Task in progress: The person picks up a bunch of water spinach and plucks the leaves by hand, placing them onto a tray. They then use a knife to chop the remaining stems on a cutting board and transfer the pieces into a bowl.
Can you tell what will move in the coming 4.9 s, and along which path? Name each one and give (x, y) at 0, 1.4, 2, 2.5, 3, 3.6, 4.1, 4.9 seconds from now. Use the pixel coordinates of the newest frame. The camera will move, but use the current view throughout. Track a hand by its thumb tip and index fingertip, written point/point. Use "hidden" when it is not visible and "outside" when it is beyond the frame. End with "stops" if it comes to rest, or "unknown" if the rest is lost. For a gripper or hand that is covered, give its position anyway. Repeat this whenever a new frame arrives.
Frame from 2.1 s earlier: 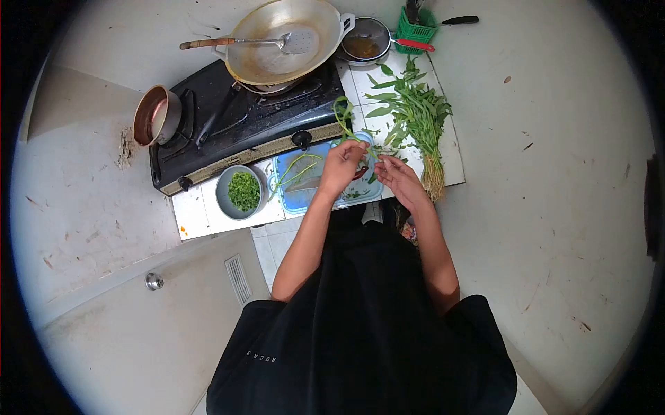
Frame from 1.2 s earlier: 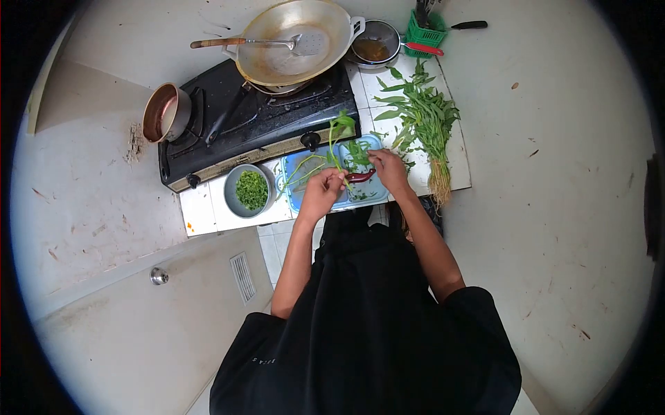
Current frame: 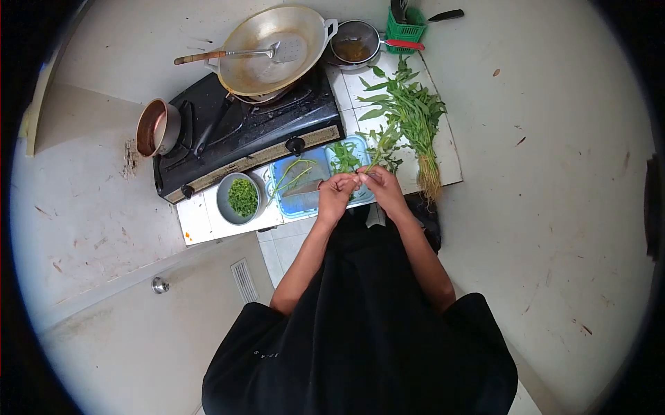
water spinach stalk: (375, 160) (358, 164) (345, 163) (357, 161) (361, 168) (356, 163) (356, 159) (349, 161)
left hand: (357, 176)/(358, 176) (357, 173)/(357, 171) (339, 158)/(339, 161) (331, 146)/(331, 151) (340, 152)/(337, 155) (352, 164)/(353, 168) (356, 167)/(357, 167) (347, 168)/(347, 170)
right hand: (361, 174)/(358, 170) (358, 185)/(364, 178) (343, 177)/(346, 176) (353, 173)/(356, 173) (360, 182)/(363, 182) (353, 185)/(356, 183) (360, 177)/(362, 175) (358, 173)/(361, 173)

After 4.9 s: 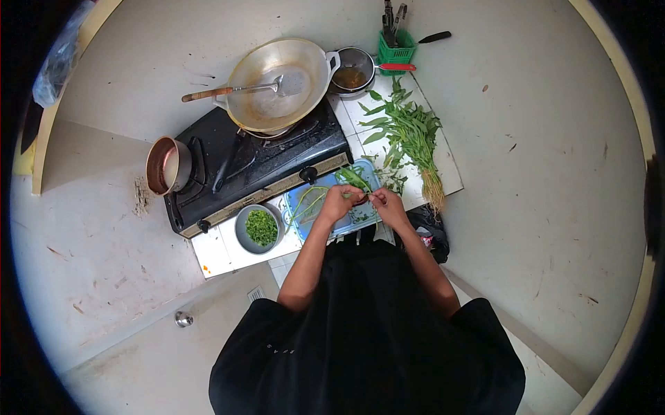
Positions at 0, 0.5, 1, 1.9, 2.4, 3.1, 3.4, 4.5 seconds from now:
water spinach stalk: (361, 185) (361, 187) (373, 182) (369, 181) (364, 177) (362, 183) (364, 185) (356, 204)
left hand: (360, 192)/(360, 193) (359, 196)/(361, 194) (349, 178)/(345, 171) (340, 171)/(343, 176) (355, 175)/(355, 164) (343, 173)/(343, 171) (357, 173)/(360, 170) (356, 206)/(355, 206)
right hand: (370, 194)/(372, 194) (370, 195)/(372, 194) (381, 186)/(382, 186) (376, 185)/(376, 184) (376, 182)/(374, 178) (373, 183)/(370, 183) (376, 182)/(372, 184) (364, 202)/(362, 202)

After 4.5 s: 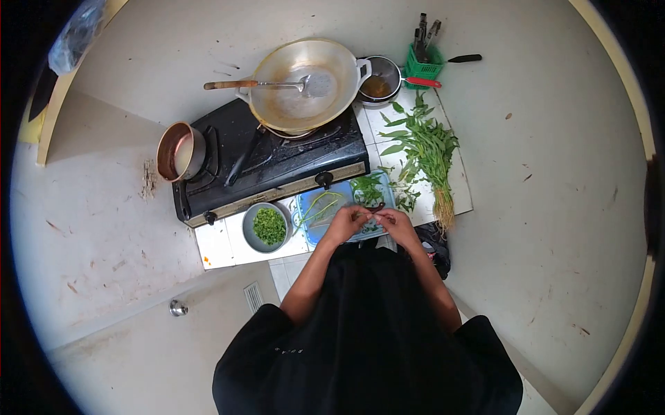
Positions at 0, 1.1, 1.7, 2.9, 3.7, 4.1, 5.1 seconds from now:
water spinach stalk: (369, 215) (317, 207) (330, 201) (322, 205) stops
water spinach stalk: hidden hidden hidden (414, 165) (414, 164) (411, 167) (407, 179)
left hand: (369, 216)/(368, 216) (307, 207)/(301, 202) (323, 202)/(319, 198) (409, 175)/(406, 170) (410, 169)/(405, 158) (405, 173)/(404, 165) (397, 178)/(400, 179)
right hand: (377, 214)/(375, 213) (403, 189)/(403, 181) (413, 179)/(412, 176) (447, 181)/(453, 171) (443, 183)/(451, 173) (441, 185)/(450, 174) (407, 181)/(405, 183)

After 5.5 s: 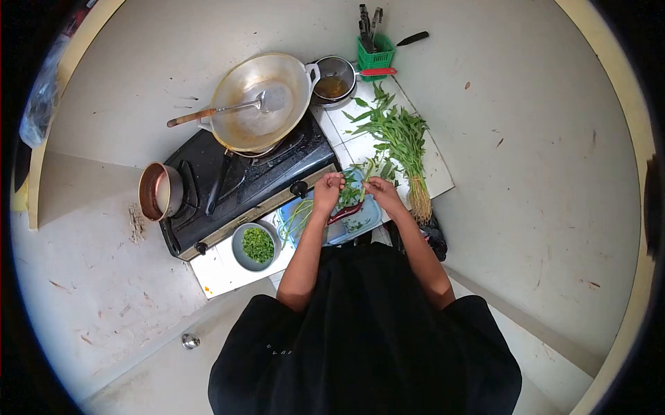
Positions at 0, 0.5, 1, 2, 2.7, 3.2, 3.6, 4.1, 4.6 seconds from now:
water spinach stalk: (371, 174) (376, 177) (384, 178) (386, 177) (393, 181) (391, 181) (391, 182) (390, 184) (384, 189)
left hand: (339, 172)/(342, 173) (345, 170)/(342, 163) (358, 178)/(355, 177) (377, 173)/(378, 179) (373, 174)/(366, 158) (384, 179)/(383, 172) (388, 176)/(385, 170) (375, 173)/(372, 172) (371, 183)/(366, 187)
right hand: (364, 182)/(363, 183) (372, 189)/(373, 186) (379, 190)/(382, 184) (385, 184)/(384, 181) (394, 189)/(391, 184) (393, 190)/(388, 187) (393, 191)/(389, 188) (394, 193)/(390, 190) (390, 192)/(383, 187)

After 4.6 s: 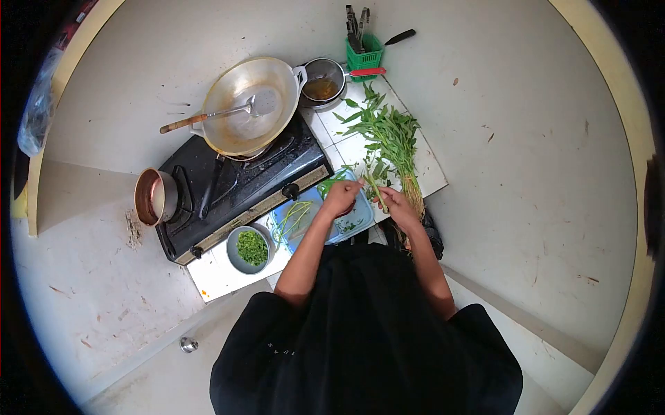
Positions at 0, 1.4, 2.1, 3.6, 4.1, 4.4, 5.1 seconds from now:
water spinach stalk: (375, 189) (356, 208) (298, 212) (306, 208) (305, 209) (298, 216) (295, 220)
left hand: (361, 183)/(357, 188) (353, 202)/(352, 204) (292, 219)/(287, 212) (296, 215)/(294, 208) (293, 216)/(292, 210) (280, 222)/(277, 218) (266, 237)/(268, 234)
right hand: (381, 192)/(374, 187) (356, 207)/(357, 206) (359, 199)/(359, 198) (384, 146)/(383, 144) (344, 173)/(342, 168) (330, 207)/(329, 196) (350, 225)/(349, 217)

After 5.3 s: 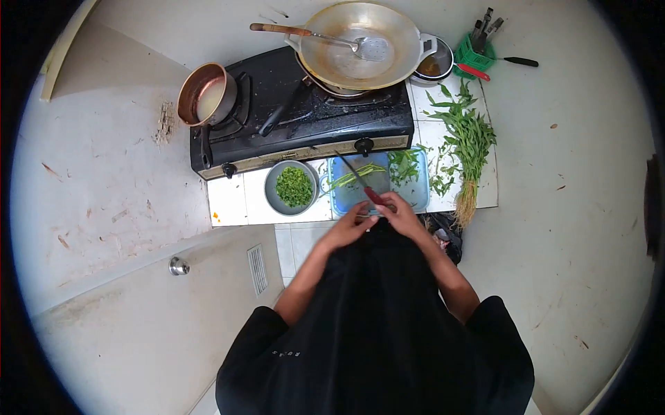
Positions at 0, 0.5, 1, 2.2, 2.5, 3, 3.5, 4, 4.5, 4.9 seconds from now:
knife with dark red handle: (363, 184) (320, 188) (319, 182) (300, 188) (301, 187) (313, 186) (313, 188) (322, 188) (340, 185) (345, 201)
water spinach stalk: (352, 176) (352, 176) (365, 186) hidden hidden hidden hidden hidden hidden hidden
bare green water spinach stems: (353, 174) (353, 174) (353, 174) (355, 175) (367, 187) (352, 177) (355, 176) (400, 196) (380, 193) (361, 189)
left hand: (373, 214)/(369, 203) (342, 209)/(344, 204) (340, 201)/(342, 197) (321, 208)/(323, 204) (321, 206)/(323, 203) (330, 206)/(331, 203) (330, 208)/(332, 206) (335, 208)/(336, 206) (342, 207)/(342, 205) (340, 222)/(337, 222)
right hand: (378, 206)/(379, 197) (367, 185)/(366, 172) (382, 185)/(384, 182) (373, 175)/(373, 173) (389, 184)/(387, 180) (369, 179)/(365, 171) (375, 180)/(372, 178) (409, 189)/(406, 183) (395, 196)/(393, 192) (372, 194)/(373, 184)

